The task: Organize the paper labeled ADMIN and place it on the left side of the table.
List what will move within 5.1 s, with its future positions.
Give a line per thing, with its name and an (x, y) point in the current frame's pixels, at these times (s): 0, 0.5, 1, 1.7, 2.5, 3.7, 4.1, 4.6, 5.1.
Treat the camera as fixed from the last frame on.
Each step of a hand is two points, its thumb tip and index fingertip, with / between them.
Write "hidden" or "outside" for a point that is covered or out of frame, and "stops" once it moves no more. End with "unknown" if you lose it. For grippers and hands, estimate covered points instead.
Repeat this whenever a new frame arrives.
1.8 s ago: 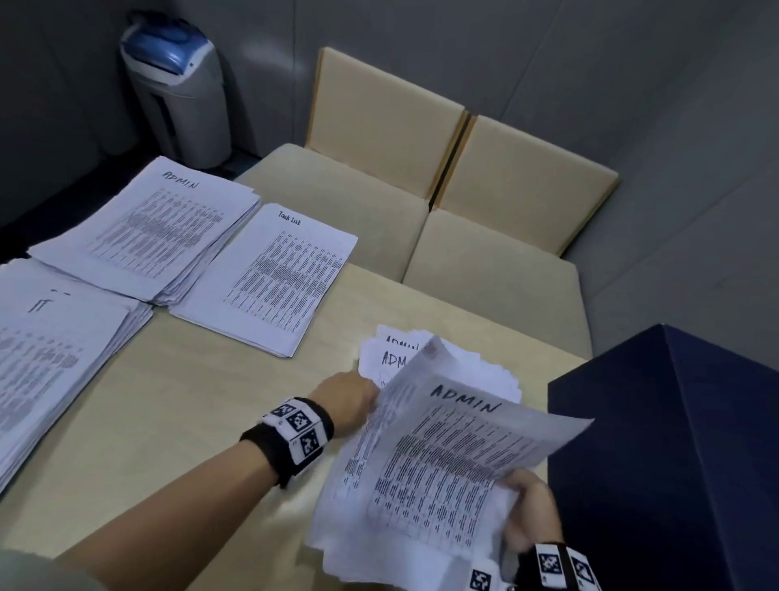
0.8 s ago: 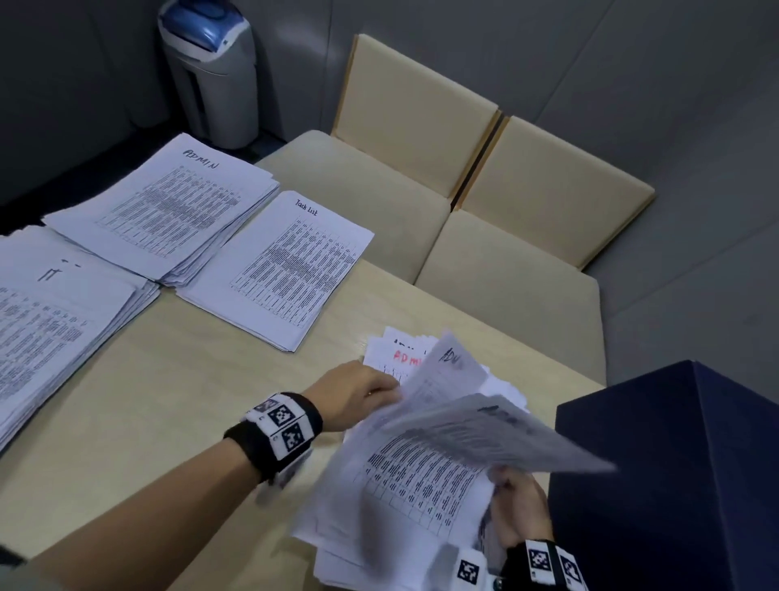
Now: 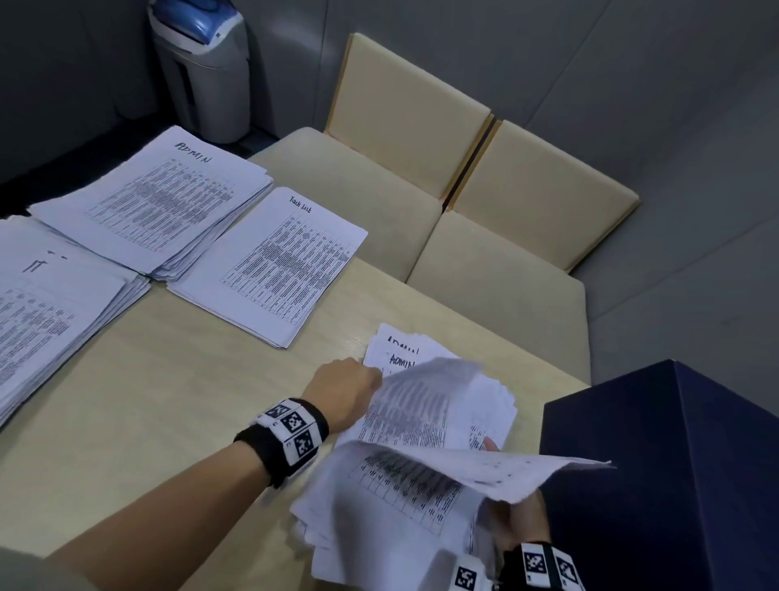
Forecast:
bundle of papers labeled ADMIN: (414, 485) (428, 470) (426, 472) (427, 459) (415, 457) (440, 476) (423, 481) (432, 474) (448, 473)
left hand: (376, 375)/(362, 392) (396, 375)/(381, 386) (375, 383)/(349, 388) (395, 379)/(370, 377) (389, 355)/(403, 385) (368, 413)/(355, 410) (365, 395)/(346, 412) (408, 404)/(384, 433) (373, 417)/(356, 411)
right hand: (490, 476)/(481, 451) (488, 478)/(496, 467) (488, 480)/(496, 461) (477, 472)/(480, 465) (484, 453)/(480, 459) (497, 502)/(499, 472) (491, 490)/(490, 471) (492, 478)/(489, 467) (502, 501)/(511, 495)

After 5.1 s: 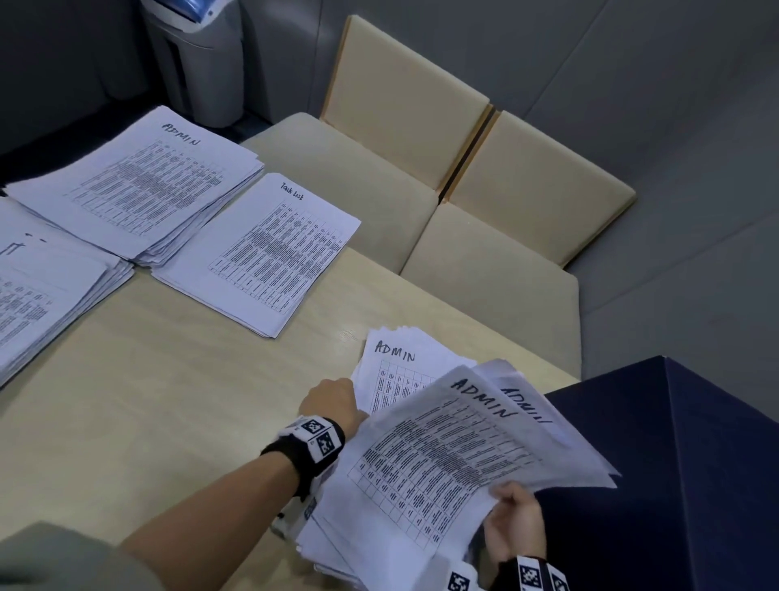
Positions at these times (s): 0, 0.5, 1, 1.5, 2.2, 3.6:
bundle of papers labeled ADMIN: (436, 465) (414, 483) (421, 468) (413, 473) (408, 469) (410, 480)
left hand: (361, 409)/(345, 402) (362, 395)/(363, 407) (363, 379)/(372, 387) (357, 407)/(339, 404) (359, 396)/(367, 407) (359, 409)/(338, 401)
right hand: (489, 494)/(498, 488) (479, 485)/(476, 470) (487, 481)/(486, 472) (476, 492)/(480, 486) (472, 476)/(475, 468) (478, 491)/(484, 480)

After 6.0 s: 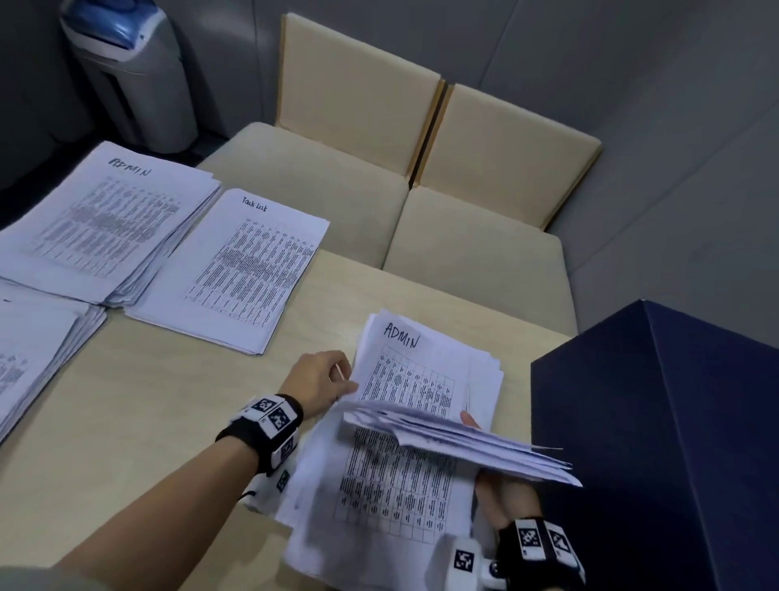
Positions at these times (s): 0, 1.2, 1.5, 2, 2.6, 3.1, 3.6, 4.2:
bundle of papers labeled ADMIN: hidden (409, 451) (407, 462) (406, 465) (406, 469) (411, 450) (413, 460) (462, 358)
left hand: (353, 386)/(345, 382) (368, 358)/(362, 380) (367, 360)/(342, 337) (392, 377)/(401, 380) (378, 397)/(379, 403) (367, 370)/(348, 390) (403, 426)/(398, 403) (430, 310)/(403, 263)

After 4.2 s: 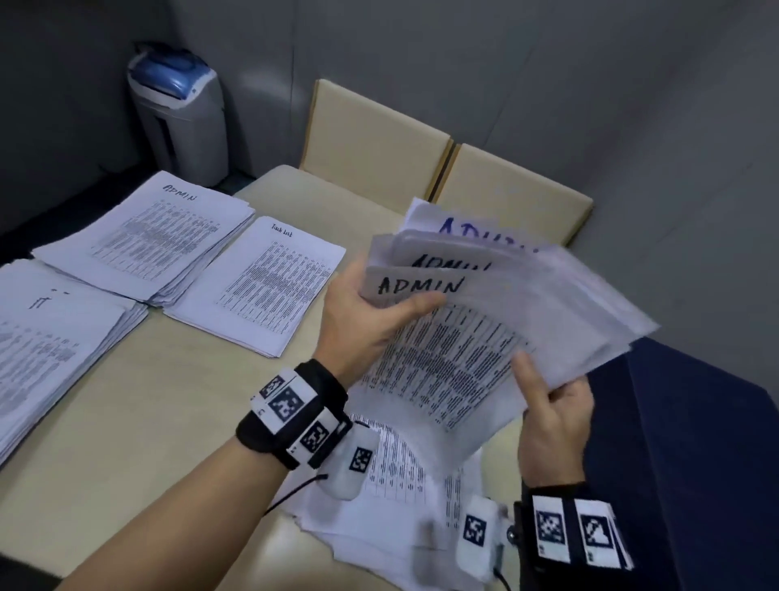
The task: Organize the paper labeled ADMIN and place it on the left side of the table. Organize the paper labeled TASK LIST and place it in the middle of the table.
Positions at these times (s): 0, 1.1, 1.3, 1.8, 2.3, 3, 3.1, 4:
bundle of papers labeled ADMIN: (456, 341) (230, 272) (212, 260) (179, 238) (158, 224) stops
bundle of papers labeled TASK LIST: (396, 487) (396, 487) (396, 487) (396, 487) (396, 487) (383, 412) (389, 415) (440, 441)
left hand: (433, 299)/(414, 265) (160, 308)/(152, 301) unknown
right hand: (521, 354)/(530, 340) (374, 331)/(370, 334) unknown

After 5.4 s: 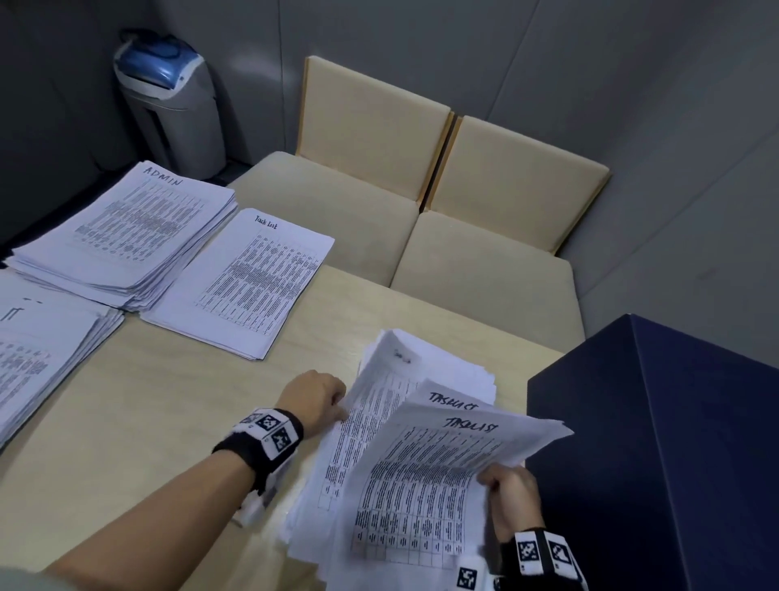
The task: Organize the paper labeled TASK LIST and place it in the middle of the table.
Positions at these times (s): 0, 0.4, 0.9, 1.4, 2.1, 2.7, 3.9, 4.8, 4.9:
bundle of papers labeled TASK LIST: (420, 487) (409, 463) (407, 480) (412, 468) (409, 482) (396, 484) (440, 373) (258, 271) (245, 268)
left hand: (350, 410)/(331, 409) (365, 401)/(356, 396) (356, 398)/(335, 393) (361, 420)/(353, 408) (355, 379)/(366, 385) (342, 388)/(336, 395) (392, 359)/(389, 367) (199, 255)/(203, 273) (193, 249)/(195, 264)
right hand: (481, 483)/(487, 475) (470, 470)/(471, 460) (465, 476)/(475, 468) (466, 477)/(465, 468) (475, 477)/(477, 464) (460, 473)/(458, 447) (510, 380)/(502, 375) (400, 411)/(400, 416) (394, 417)/(397, 422)

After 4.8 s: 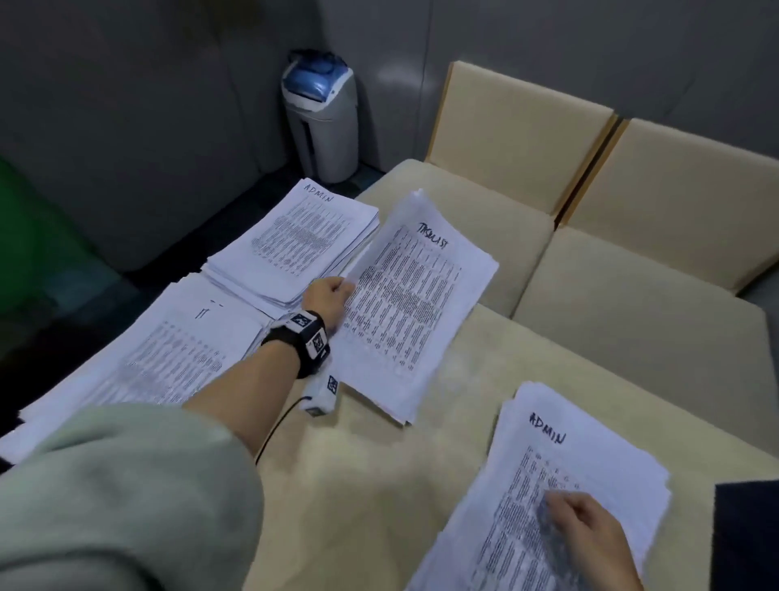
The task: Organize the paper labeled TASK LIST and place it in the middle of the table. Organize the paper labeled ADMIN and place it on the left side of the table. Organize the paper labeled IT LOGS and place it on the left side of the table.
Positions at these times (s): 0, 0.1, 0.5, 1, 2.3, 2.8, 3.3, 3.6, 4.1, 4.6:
bundle of papers labeled TASK LIST: (402, 302) (387, 295) (381, 297) stops
single sheet labeled ADMIN: (536, 524) (536, 524) (536, 524) (566, 568) (351, 426) (259, 241) (295, 243) stops
sheet labeled IT LOGS: hidden hidden hidden hidden (537, 483) (537, 483) (537, 483) (537, 483) (528, 532) (552, 552)
left hand: (351, 281)/(352, 298) (344, 272)/(344, 286) (428, 322)/(422, 322) (490, 469)/(471, 471) (288, 412)/(287, 426) (213, 251)/(207, 259) (259, 236)/(240, 223) (368, 276)/(363, 279) (478, 471)/(459, 474) (492, 477)/(471, 483)
right hand: (546, 493)/(545, 499) (537, 497)/(540, 504) (566, 525)/(631, 562) (638, 566)/outside (464, 464)/(457, 458) unknown

